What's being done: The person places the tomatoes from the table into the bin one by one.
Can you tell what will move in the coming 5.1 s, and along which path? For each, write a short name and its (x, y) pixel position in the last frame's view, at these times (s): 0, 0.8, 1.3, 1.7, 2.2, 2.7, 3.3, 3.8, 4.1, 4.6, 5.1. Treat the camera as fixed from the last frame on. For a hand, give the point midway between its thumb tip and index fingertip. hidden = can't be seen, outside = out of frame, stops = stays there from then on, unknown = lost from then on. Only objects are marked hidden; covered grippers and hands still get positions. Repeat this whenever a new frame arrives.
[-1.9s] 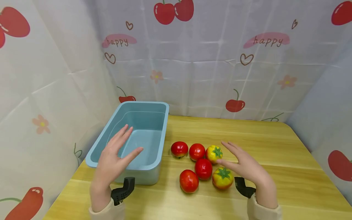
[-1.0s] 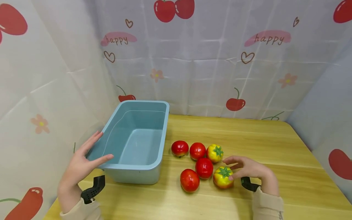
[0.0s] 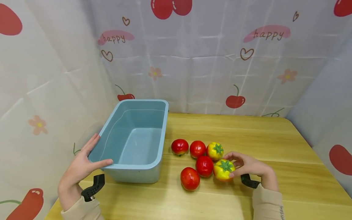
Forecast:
yellow-red tomato with green stem: (224, 170) (201, 145) (167, 135) (144, 142) (120, 162) stops
yellow-red tomato with green stem: (215, 151) (215, 151) (215, 151) (215, 151) (215, 151) (215, 151) (215, 151) (215, 151) (212, 151) (212, 147) (207, 141)
right hand: (228, 167) (208, 144) (175, 133) (153, 141) (158, 146) (190, 140) (215, 137) (216, 146) (216, 148) (217, 144) (213, 137)

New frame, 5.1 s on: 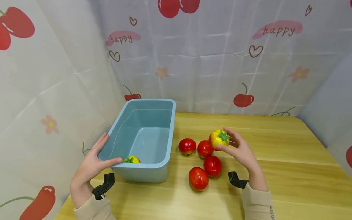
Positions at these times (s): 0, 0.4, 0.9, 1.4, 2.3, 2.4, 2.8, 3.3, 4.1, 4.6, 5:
yellow-red tomato with green stem: (219, 140) (208, 139) (186, 136) (168, 137) (144, 147) stops
right hand: (222, 137) (211, 136) (189, 133) (171, 134) (161, 143) (163, 143) (170, 144) (196, 142) (214, 155) (215, 163) (216, 162)

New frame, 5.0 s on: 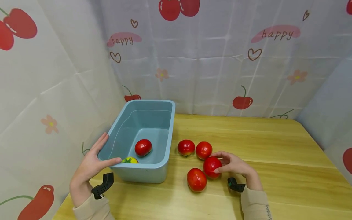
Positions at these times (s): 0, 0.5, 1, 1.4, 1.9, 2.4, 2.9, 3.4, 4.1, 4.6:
red tomato: (212, 167) (213, 162) (211, 151) (206, 147) (194, 144) (176, 139) (162, 142) (157, 147) (157, 159) (157, 159)
right hand: (215, 163) (216, 159) (215, 148) (212, 144) (200, 141) (182, 136) (167, 139) (161, 144) (162, 148) (171, 148)

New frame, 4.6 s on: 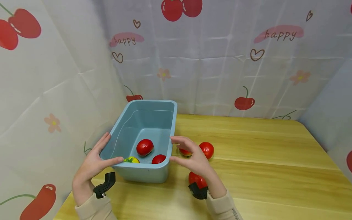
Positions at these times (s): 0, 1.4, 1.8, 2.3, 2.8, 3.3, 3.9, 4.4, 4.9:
red tomato: (207, 150) (207, 150) (206, 150) (205, 150) (205, 143) (195, 138) (180, 138) (167, 141) (157, 149)
right hand: (173, 148) (209, 145) (207, 148) (207, 148) (207, 141) (198, 137) (183, 136) (171, 137) (164, 142)

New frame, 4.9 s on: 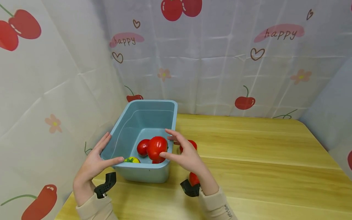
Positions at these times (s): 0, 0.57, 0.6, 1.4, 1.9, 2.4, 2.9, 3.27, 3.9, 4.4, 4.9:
red tomato: (157, 149) (146, 160) stops
orange-red tomato: (194, 179) (194, 179) (194, 179) (194, 179) (199, 181) (200, 179) (194, 165) (188, 151) (178, 138) (166, 140) (160, 144)
right hand: (164, 142) (178, 151) (179, 152) (198, 165) (199, 174) (200, 176) (197, 161) (193, 148) (184, 135) (173, 137) (166, 140)

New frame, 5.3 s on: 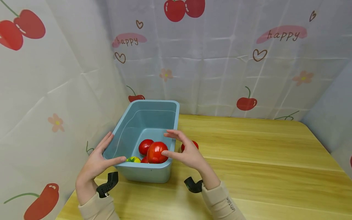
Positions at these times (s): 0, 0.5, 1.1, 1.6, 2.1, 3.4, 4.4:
red tomato: (191, 145) (191, 145) (191, 145) (191, 145) (189, 146) (191, 131) hidden
right hand: (167, 142) (170, 140) (183, 136) (188, 138) (189, 145) (194, 130) unknown

